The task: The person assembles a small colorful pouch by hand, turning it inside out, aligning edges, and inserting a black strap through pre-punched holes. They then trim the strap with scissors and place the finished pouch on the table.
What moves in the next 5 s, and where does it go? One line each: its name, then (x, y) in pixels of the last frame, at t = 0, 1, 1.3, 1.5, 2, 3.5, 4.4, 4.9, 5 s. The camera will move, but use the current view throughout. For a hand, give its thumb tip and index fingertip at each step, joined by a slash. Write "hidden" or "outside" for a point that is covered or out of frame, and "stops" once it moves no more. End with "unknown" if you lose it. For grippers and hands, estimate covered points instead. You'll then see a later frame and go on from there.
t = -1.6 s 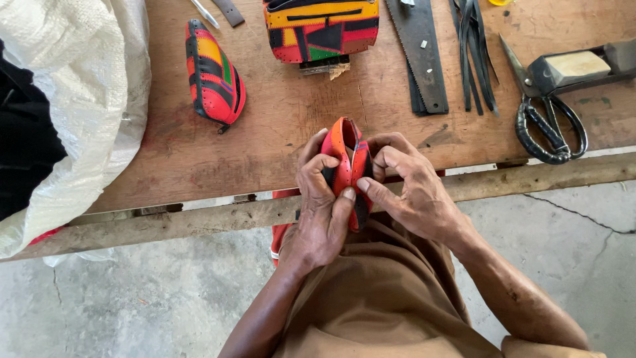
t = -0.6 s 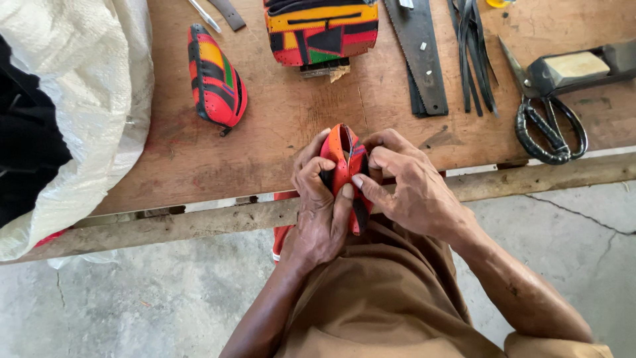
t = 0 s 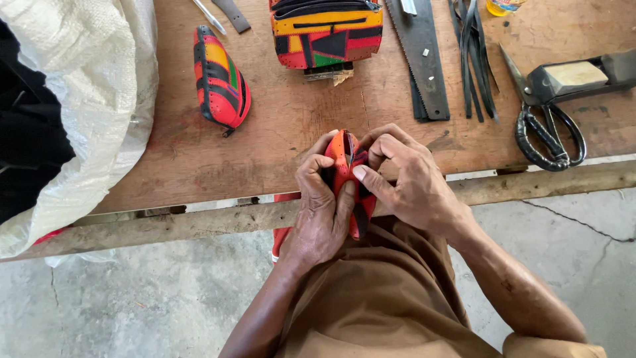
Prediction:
colorful patchwork leather pouch: (350, 181) (348, 183) (349, 182) (349, 182) (347, 185) (348, 188) (348, 191) stops
left hand: (348, 180)/(332, 158) (347, 175)/(333, 152) (342, 173)/(328, 149) (340, 174)/(325, 148) (336, 168)/(321, 141) (334, 165)/(326, 146) (331, 158)/(330, 136) stops
right hand: (357, 172)/(376, 167) (354, 165)/(370, 156) (352, 163)/(359, 146) (350, 164)/(360, 152) (351, 159)/(353, 149) (350, 158)/(341, 138) (348, 154)/(348, 139) (349, 151)/(343, 139) (346, 153)/(344, 143)

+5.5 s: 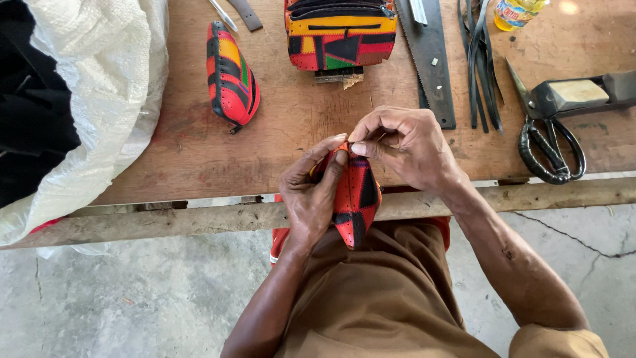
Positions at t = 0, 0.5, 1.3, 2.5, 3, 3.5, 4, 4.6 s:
colorful patchwork leather pouch: (354, 192) (353, 192) (365, 179) (376, 174) (367, 149) (357, 146) (358, 154) (361, 157)
left hand: (342, 156)/(339, 138) (343, 154)/(342, 138) (341, 164)/(356, 150) (366, 156)/(363, 113) (369, 155)/(360, 108) (356, 171)/(322, 113) (352, 194)/(341, 159) (361, 196)/(351, 162)
right hand: (357, 148)/(356, 141) (355, 147)/(353, 140) (362, 170)/(380, 112) (387, 149)/(382, 123) (371, 171)/(383, 115) (358, 173)/(363, 140) (381, 187)/(378, 172) (381, 193)/(375, 175)

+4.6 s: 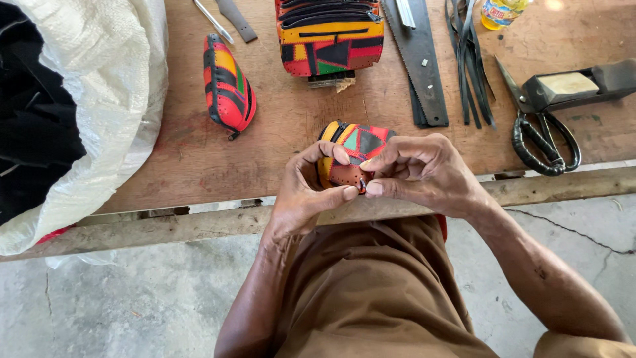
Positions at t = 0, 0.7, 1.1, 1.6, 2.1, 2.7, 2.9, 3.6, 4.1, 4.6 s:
colorful patchwork leather pouch: (354, 155) (355, 152) (341, 157) (350, 163) (347, 164) (334, 160) (338, 165) (342, 162) stops
left hand: (355, 193)/(344, 161) (354, 183)/(341, 160) (344, 194)/(338, 170) (347, 210)/(347, 180) (351, 211)/(352, 180) (352, 211)/(350, 179) (346, 207)/(339, 174) (343, 204)/(330, 178) (341, 193)/(326, 173) (346, 188)/(329, 170)
right hand: (375, 190)/(369, 173) (371, 180)/(369, 167) (369, 191)/(365, 177) (371, 200)/(369, 190) (369, 208)/(375, 194) (363, 193)/(375, 186) (364, 189)/(365, 186) (361, 203)/(369, 190) (364, 203)/(364, 179) (361, 191)/(370, 174)

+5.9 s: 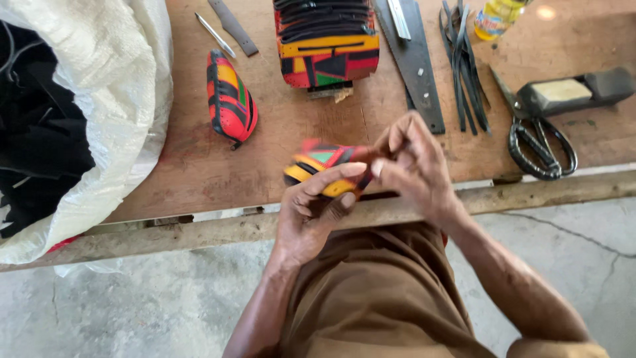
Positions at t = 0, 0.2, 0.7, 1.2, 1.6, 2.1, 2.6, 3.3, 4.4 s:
colorful patchwork leather pouch: (331, 169) (336, 169) (336, 170) (327, 151) (363, 169) (347, 170) (354, 168) (348, 174) (349, 175)
left hand: (353, 198)/(354, 170) (348, 195)/(339, 155) (351, 197)/(342, 157) (330, 195)/(323, 192) (351, 228)/(351, 235) (354, 190)/(347, 144) (336, 201)/(338, 171) (338, 214)/(338, 189) (333, 214)/(335, 194)
right hand: (376, 164)/(396, 146) (377, 170)/(390, 153) (374, 182)/(394, 163) (361, 198)/(379, 183) (368, 168)/(358, 138) (348, 194)/(342, 137) (357, 206)/(350, 181) (361, 207)/(351, 195) (350, 213)/(348, 202)

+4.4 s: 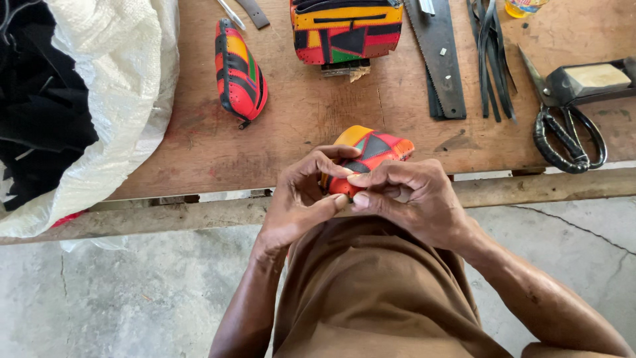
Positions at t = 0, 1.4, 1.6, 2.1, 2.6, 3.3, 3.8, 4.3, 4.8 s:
colorful patchwork leather pouch: (364, 159) (352, 141) (350, 135) (336, 140) (340, 147) (337, 148) (345, 148) (357, 152) (357, 164)
left hand: (344, 201)/(348, 179) (343, 173)/(346, 143) (336, 165)/(337, 137) (330, 160)/(332, 129) (333, 161)/(340, 129) (339, 165)/(346, 132) (335, 168)/(339, 132) (340, 181)/(350, 147) (339, 206)/(330, 170)
right hand: (363, 200)/(360, 188) (366, 164)/(360, 147) (359, 157)/(352, 140) (350, 154)/(345, 145) (350, 154)/(347, 151) (352, 157)/(358, 145) (360, 159)/(352, 149) (357, 178)/(360, 173) (362, 203)/(362, 193)

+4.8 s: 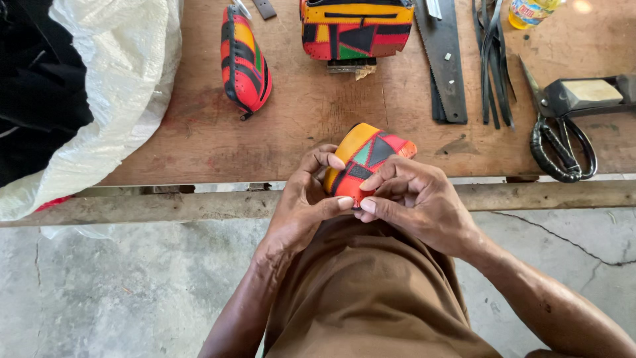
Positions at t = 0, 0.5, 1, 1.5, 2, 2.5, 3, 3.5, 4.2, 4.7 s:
colorful patchwork leather pouch: (367, 162) (366, 164) (373, 162) (353, 176) (351, 176) (409, 122) (444, 45) (416, 34) outside outside
thin black strap: hidden hidden hidden hidden hidden hidden hidden hidden (486, 64) (496, 40)
left hand: (347, 203)/(338, 167) (354, 215)/(348, 172) (352, 210)/(352, 163) (347, 202)/(361, 161) (345, 191)/(358, 141) (373, 168)/(377, 126) (391, 82)/(403, 95) (333, 65)/(362, 93) (365, 52)/(363, 55) (487, 43)/(480, 27)
right hand: (370, 202)/(369, 192) (365, 214)/(367, 197) (388, 202)/(383, 184) (384, 201)/(377, 181) (382, 162)/(374, 153) (442, 151)/(429, 127) (452, 134)/(460, 103) (488, 39)/(503, 49) (505, 40)/(506, 44) (502, 64)/(503, 62)

